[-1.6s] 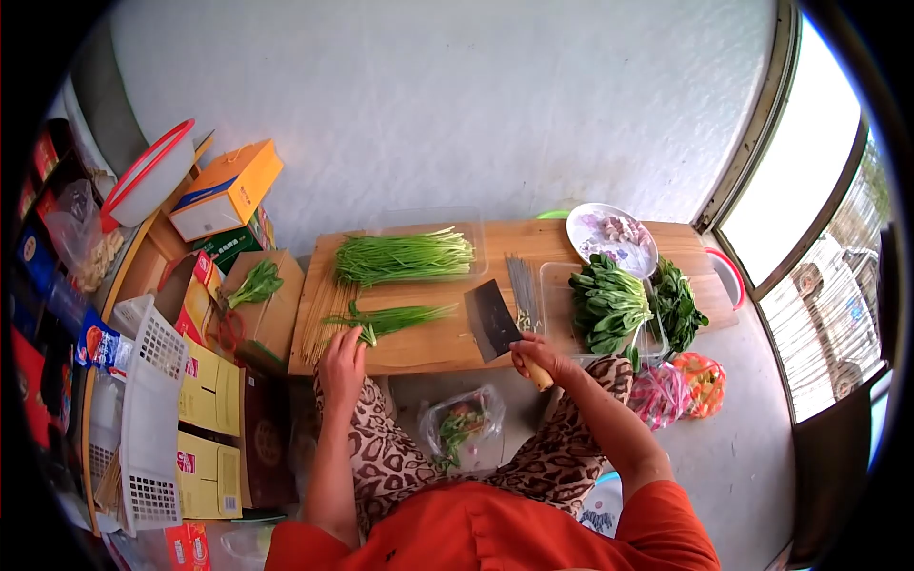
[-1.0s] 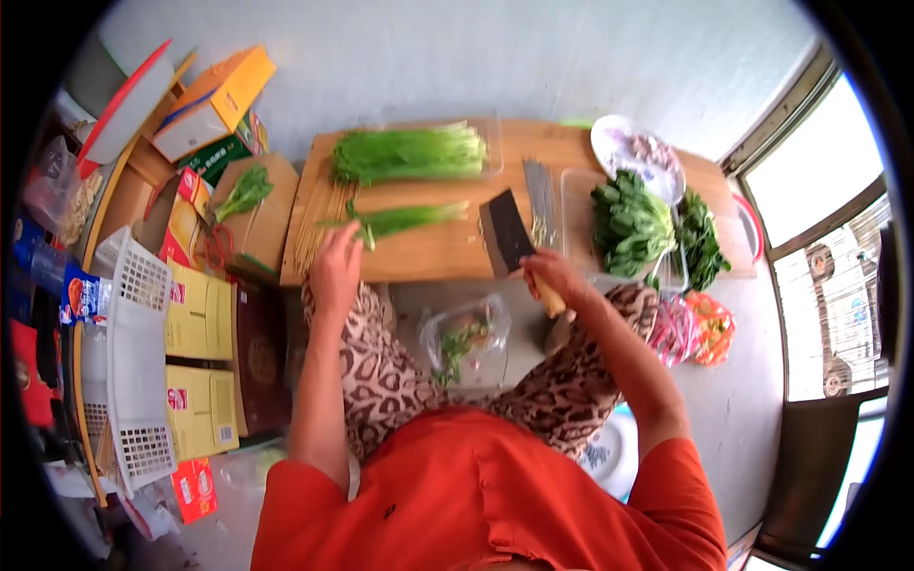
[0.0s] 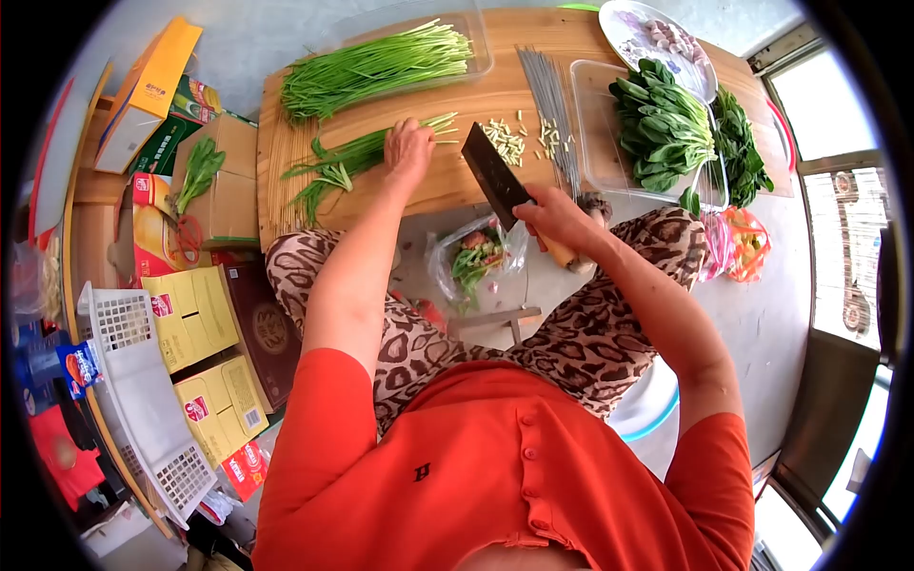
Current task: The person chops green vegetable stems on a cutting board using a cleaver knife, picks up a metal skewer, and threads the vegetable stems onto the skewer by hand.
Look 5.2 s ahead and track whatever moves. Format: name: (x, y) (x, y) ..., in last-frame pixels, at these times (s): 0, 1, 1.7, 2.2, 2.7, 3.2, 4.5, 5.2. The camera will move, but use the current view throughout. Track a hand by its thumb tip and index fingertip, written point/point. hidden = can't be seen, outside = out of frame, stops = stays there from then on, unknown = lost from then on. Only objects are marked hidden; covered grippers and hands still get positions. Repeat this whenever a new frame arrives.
cleaver with wooden handle: (501, 181) (479, 184) (472, 183) (475, 178) (478, 179) (478, 179) (496, 174) (483, 181)
small leafy green sprig: (333, 170) (333, 170) (333, 170) (333, 170) (335, 166) (235, 152) (261, 170) (261, 170)
left hand: (430, 142)/(431, 139) (440, 176)/(442, 171) (438, 179)/(439, 172) (275, 93)/(279, 88) (345, 179)/(352, 170) (211, 141)/(207, 138) (431, 158)/(430, 149) (438, 175)/(436, 168)

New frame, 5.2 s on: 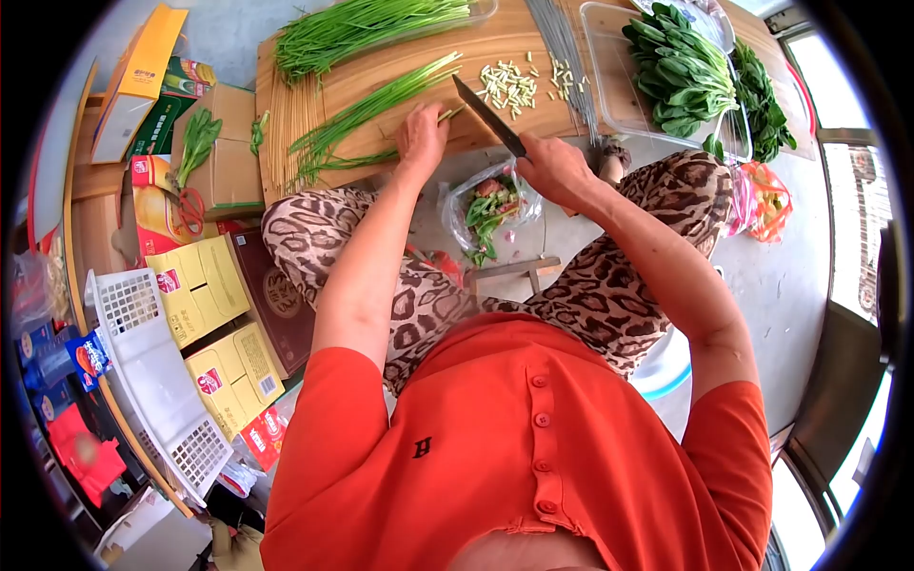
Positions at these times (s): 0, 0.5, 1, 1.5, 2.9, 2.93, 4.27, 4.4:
cleaver with wooden handle: (493, 121) (487, 123) (499, 105) (502, 101) (509, 96) stops
left hand: (445, 119)/(442, 112) (446, 121)/(443, 113) (433, 97)/(422, 92) (439, 93)/(434, 86) (446, 88)/(437, 81) (447, 91)/(438, 85) (427, 72)/(426, 68) (430, 75)/(429, 65)
right hand: (524, 160)/(531, 152) (520, 161)/(529, 154) (525, 145)/(532, 140) (527, 141)/(535, 138) (533, 134)/(539, 131) stops

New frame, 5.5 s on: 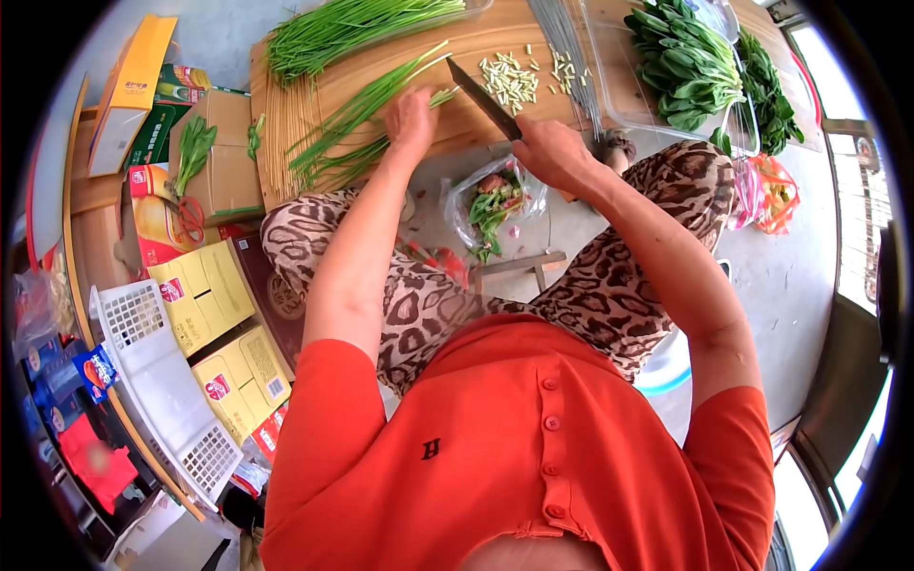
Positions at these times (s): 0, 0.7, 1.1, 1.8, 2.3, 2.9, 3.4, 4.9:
cleaver with wooden handle: (488, 104) (486, 96) (500, 88) (484, 101) (477, 101) (500, 91) (483, 98) (518, 80)
small bunch of garlic chives: (366, 130) (362, 125) (363, 117) (368, 145) (370, 144) (362, 107) (369, 141) hidden
left hand: (435, 105)/(435, 90) (426, 93)/(416, 82) (429, 78)/(423, 66) (439, 102)/(435, 90) (437, 103)/(436, 92) (423, 65)/(417, 57) (436, 98)/(432, 91) outside
right hand: (522, 142)/(529, 138) (515, 133)/(523, 129) (527, 126)/(535, 124) (519, 136)/(523, 134) (516, 134)/(519, 132) (528, 129)/(535, 128) (511, 132)/(524, 130) (552, 124)/(559, 124)

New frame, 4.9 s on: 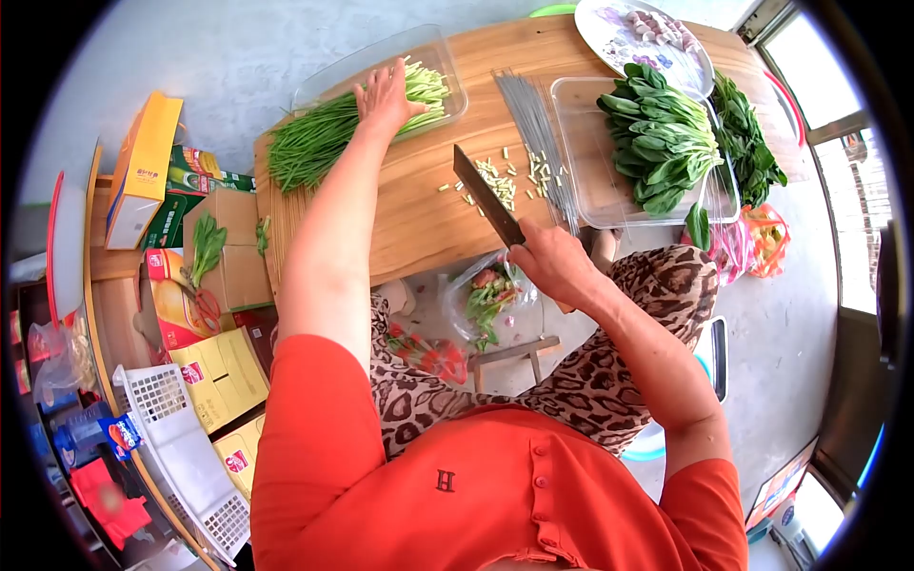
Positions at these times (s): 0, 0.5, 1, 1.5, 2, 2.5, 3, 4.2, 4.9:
cleaver with wooden handle: (491, 201) (463, 230) (476, 192) (414, 217) (394, 224) (383, 220) stops
left hand: (415, 99)/(401, 63) (353, 214)/(341, 190) (370, 223)/(362, 207) (360, 225)/(354, 212) (386, 218)/(383, 205) (413, 243)/(411, 229) (450, 294)/(451, 281) (480, 336)/(483, 329) (496, 340)/(499, 333)
right hand: (522, 249)/(529, 245) (488, 265)/(499, 261) (494, 246)/(502, 237) (423, 257)/(406, 231) (419, 264)/(414, 252) (588, 232)/(595, 227) (567, 250)/(574, 258) (741, 130)/(747, 140) (757, 154)/(761, 148)

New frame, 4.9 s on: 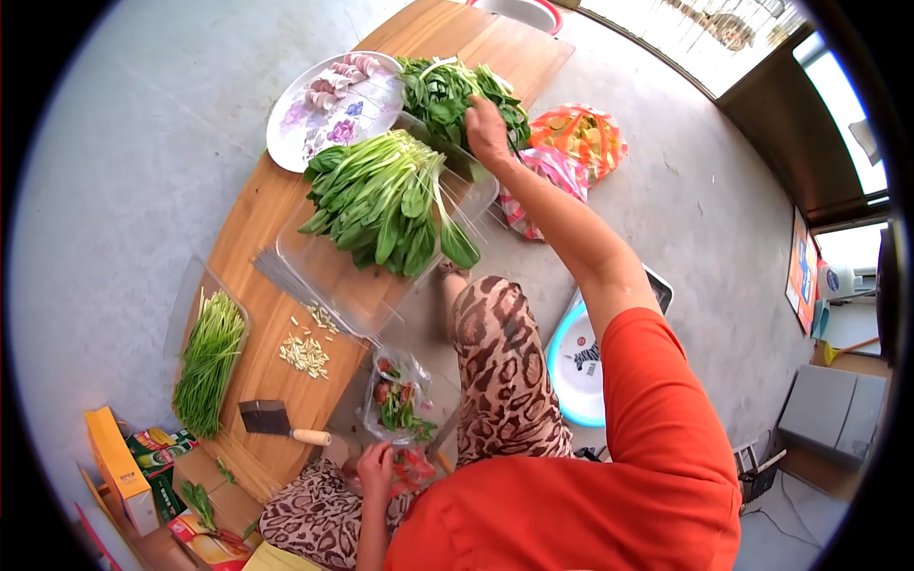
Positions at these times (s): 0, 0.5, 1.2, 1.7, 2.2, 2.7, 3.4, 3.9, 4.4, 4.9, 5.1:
left hand: (389, 451)/(388, 445) (387, 451)/(385, 445) (384, 460)/(381, 453) (326, 401)/(323, 393) (324, 309)/(309, 297) (295, 340)/(292, 339) (292, 332)/(291, 329) (338, 307)/(331, 296) (330, 304)/(329, 304) (296, 330)/(296, 326) (303, 321)/(299, 321)
right hand: (469, 110)/(471, 98) (508, 110)/(501, 103) (365, 367)/(362, 355) (374, 386)/(366, 371) (366, 398)/(368, 391) (370, 405)/(365, 398) stops

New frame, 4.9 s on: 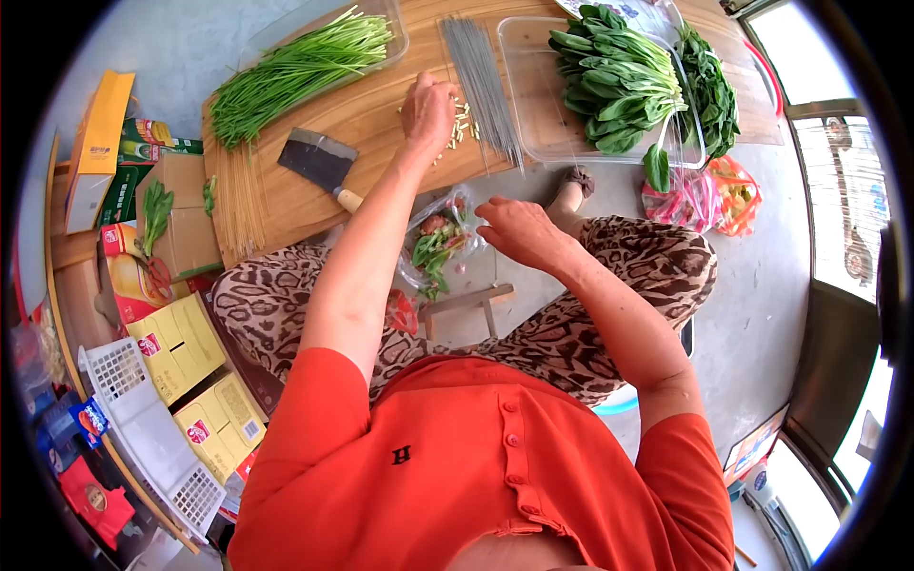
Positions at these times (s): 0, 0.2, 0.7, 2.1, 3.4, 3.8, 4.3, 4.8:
pile of chopped pale stem pieces: (446, 123) (438, 116) (436, 125) (420, 111) (435, 140) (435, 135) (426, 135) (426, 135)
left hand: (453, 99)/(457, 97) (464, 99)/(461, 96) (447, 119)/(443, 120) (461, 140)/(464, 133) (448, 92)/(443, 79) (447, 135)/(446, 124) (426, 250)/(428, 239) (397, 239)/(376, 238)
right hand: (484, 229)/(483, 215) (484, 229)/(484, 213) (486, 225)/(487, 210) (489, 191)/(497, 185) (493, 192)/(501, 189) (495, 206)/(493, 200) (461, 245)/(452, 241) (490, 221)/(504, 213)

